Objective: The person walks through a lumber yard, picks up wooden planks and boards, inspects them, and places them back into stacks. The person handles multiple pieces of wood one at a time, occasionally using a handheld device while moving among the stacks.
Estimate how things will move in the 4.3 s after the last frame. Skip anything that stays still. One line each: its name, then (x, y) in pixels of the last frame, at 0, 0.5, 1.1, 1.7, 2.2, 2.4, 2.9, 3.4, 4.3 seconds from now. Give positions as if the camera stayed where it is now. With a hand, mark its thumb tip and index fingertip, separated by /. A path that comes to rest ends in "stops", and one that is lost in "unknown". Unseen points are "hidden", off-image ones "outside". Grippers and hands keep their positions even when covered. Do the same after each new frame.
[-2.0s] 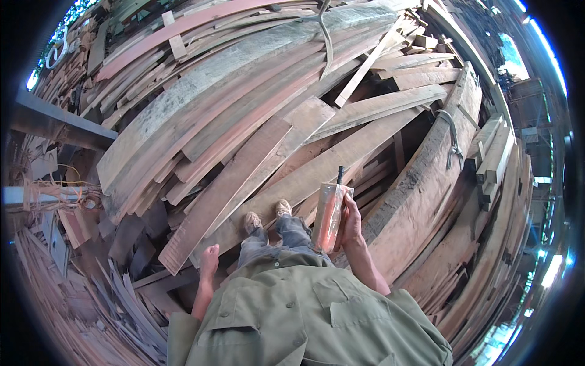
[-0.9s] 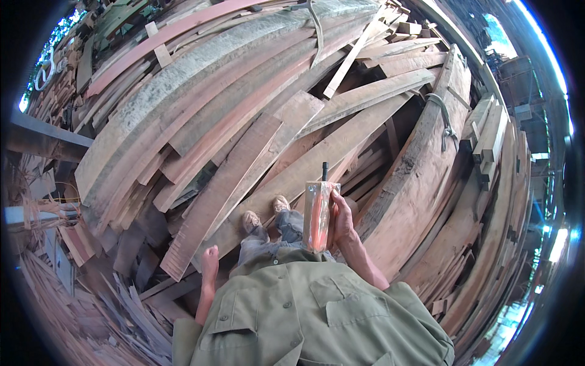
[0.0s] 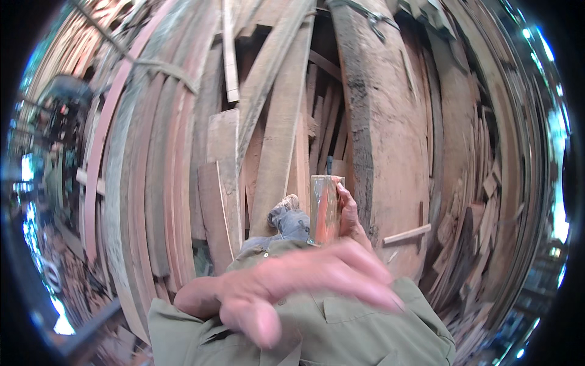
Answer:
plastic-wrapped orange remote control with antenna: (325, 209) (340, 150) (361, 124) (367, 165) (371, 187) (370, 181) (362, 177) (312, 124) (236, 95)
thin pale wooden stick: (407, 234) (407, 234) (407, 234) (407, 234) (407, 234) (404, 231) (416, 216) (412, 183) (369, 90)
left hand: (239, 311)/(371, 298) (319, 145)/(318, 147) (358, 128)/(354, 136) (376, 173)/(361, 167) (384, 195)/(363, 190) (383, 190)/(364, 186) (374, 184)/(358, 182) (321, 129)/(308, 135) (247, 93)/(244, 105)
right hand: (341, 185)/(327, 184) (361, 135)/(351, 128) (405, 152)/(395, 151) (380, 247)/(374, 253) (374, 251)/(371, 264) (373, 248)/(369, 258) (394, 243)/(389, 246) (408, 208)/(403, 216) (376, 111)/(374, 118)

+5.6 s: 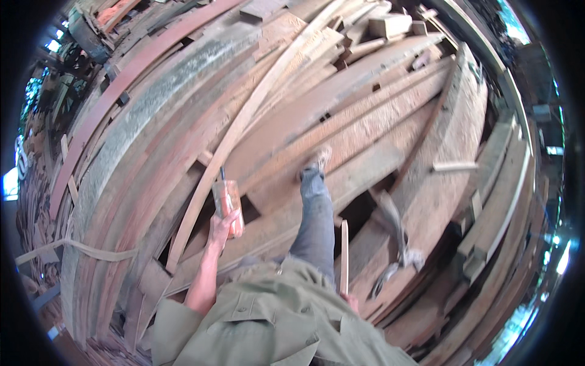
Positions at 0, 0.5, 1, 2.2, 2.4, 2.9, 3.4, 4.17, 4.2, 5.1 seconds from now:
plastic-wrapped orange remote control with antenna: (229, 207) (247, 113) (221, 77) outside outside (214, 9) (170, 62) (161, 69) (162, 70) (169, 85)
thin pale wooden stick: (345, 260) (403, 192) (386, 88) outside outside outside (139, 31) (102, 126) (103, 128) (129, 135)
left hand: (237, 213)/(234, 210) (255, 113)/(251, 121) (224, 76)/(219, 86) (222, 3)/(224, 14) outside (217, 10)/(221, 17) (170, 53)/(180, 64) (154, 72)/(161, 67) (156, 74)/(164, 69) (169, 100)/(177, 90)
right hand: (342, 292)/(342, 298) (417, 225)/(418, 237) (399, 100)/(403, 108) outside outside outside (153, 14)/(155, 12) (94, 109)/(93, 116) (95, 113)/(94, 120) (103, 149)/(104, 154)

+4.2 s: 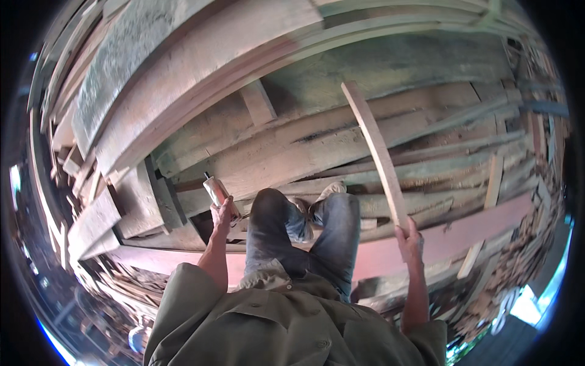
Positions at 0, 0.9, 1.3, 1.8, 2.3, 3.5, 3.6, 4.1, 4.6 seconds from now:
plastic-wrapped orange remote control with antenna: (220, 197) (241, 175) (245, 173) (245, 173) (245, 173) (239, 171) (249, 174) (308, 145) (371, 131)
thin pale wooden stick: (380, 156) (349, 121) (350, 111) (347, 108) (303, 96) (274, 97) stops
strapped bundle of long planks: (215, 37) (215, 37) (215, 37) (215, 37) (215, 37) (215, 37) (215, 37) (215, 37) (284, 4)
left hand: (230, 196)/(221, 198) (251, 150)/(236, 158) (283, 110)/(253, 120) (273, 111)/(250, 122) (272, 112)/(250, 123) (249, 167)/(249, 168) (246, 169)/(249, 168) (309, 171)/(286, 152) (185, 91)/(150, 87)
right hand: (395, 228)/(405, 216) (414, 155)/(417, 144) (414, 131)/(415, 119) (412, 121)/(412, 108) (356, 92)/(352, 81) (353, 149)/(359, 138) (340, 148)/(344, 135) (307, 151)/(306, 129) (388, 123)/(378, 112)

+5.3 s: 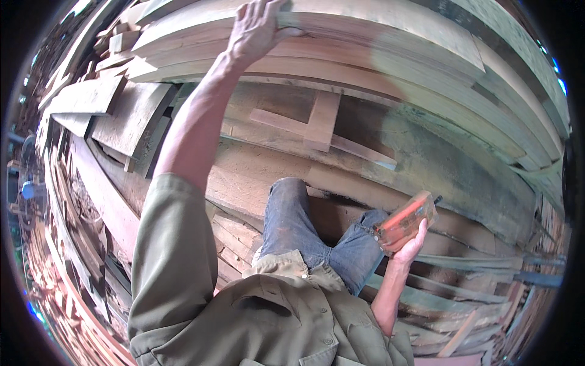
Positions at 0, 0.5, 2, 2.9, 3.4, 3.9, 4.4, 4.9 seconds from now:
plastic-wrapped orange remote control with antenna: (405, 223) (406, 219) (387, 217) (380, 226) (374, 237) (378, 264) (483, 351) (557, 234)
strapped bundle of long planks: (402, 59) (419, 42) (440, 83) (441, 80) (451, 70) (441, 76) (463, 99) (462, 116)
left hand: (300, 31)/outside (297, 27)/(292, 0) (286, 20)/outside (287, 24)/(286, 1) (293, 27)/(290, 2) (284, 30)/(278, 7) (395, 14)/(384, 1) (456, 4)/outside
right hand: (428, 222)/(420, 210) (426, 213)/(416, 202) (400, 212)/(394, 203) (393, 217)/(385, 209) (388, 225)/(381, 215) (390, 254)/(378, 244) (497, 332)/(488, 319) unknown

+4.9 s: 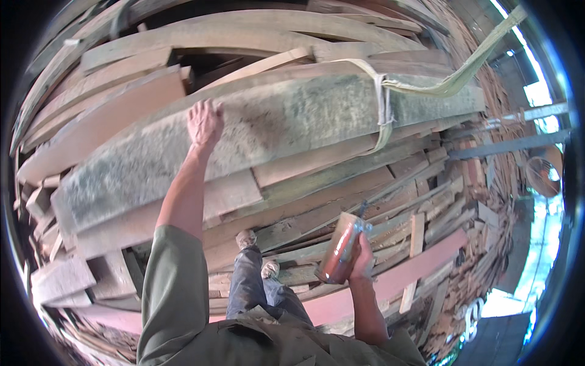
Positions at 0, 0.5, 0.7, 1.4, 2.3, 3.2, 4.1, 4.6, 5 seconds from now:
plastic-wrapped orange remote control with antenna: (343, 249) (300, 191) (306, 222) (328, 258) (308, 237) (311, 267) (325, 289) (328, 298) (350, 308)
strapped bundle of long planks: (292, 124) (308, 124) (310, 123) (273, 134) (311, 125) (305, 111) (294, 108) (287, 109) (267, 110)
left hand: (221, 105)/(210, 101) (219, 95)/(214, 92) (218, 93)/(213, 91) (220, 109)/(215, 101) (214, 106)/(209, 95) (204, 101)/(199, 94) (201, 99)/(196, 93) (201, 97)/(194, 89) (220, 166)/(206, 144)
right hand: (365, 234)/(351, 226) (317, 175)/(303, 173) (320, 209)/(307, 205) (346, 242)/(330, 239) (319, 219)/(310, 213) (322, 255)/(313, 245) (341, 280)/(331, 274) (349, 289)/(337, 283) (374, 300)/(364, 294)

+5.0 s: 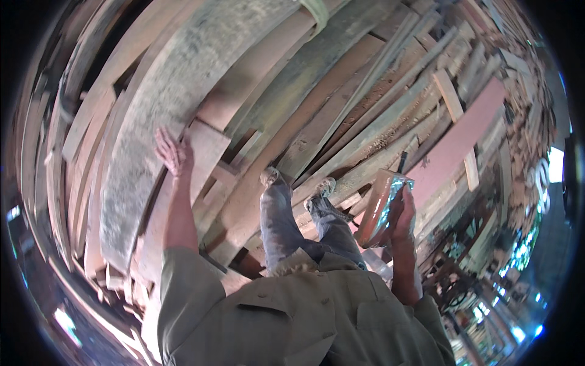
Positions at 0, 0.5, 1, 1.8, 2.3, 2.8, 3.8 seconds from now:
plastic-wrapped orange remote control with antenna: (383, 210) (409, 216) (406, 223) (391, 230) (389, 235) (386, 237) (430, 231)
strapped bundle of long planks: (206, 59) (202, 78) (203, 71) (218, 49) (216, 44) (215, 37) (276, 2)
left hand: (186, 133)/(162, 127) (223, 178)/(200, 170) (215, 169)/(196, 158) (205, 168)/(192, 159) (204, 167)/(191, 158) (201, 166)/(189, 156) (317, 164)/(308, 160)
right hand: (410, 190)/(394, 185) (431, 196)/(416, 190) (427, 201)/(412, 198) (410, 207)/(395, 208) (408, 212)/(393, 212) (404, 215)/(388, 217) (446, 220)/(436, 213)

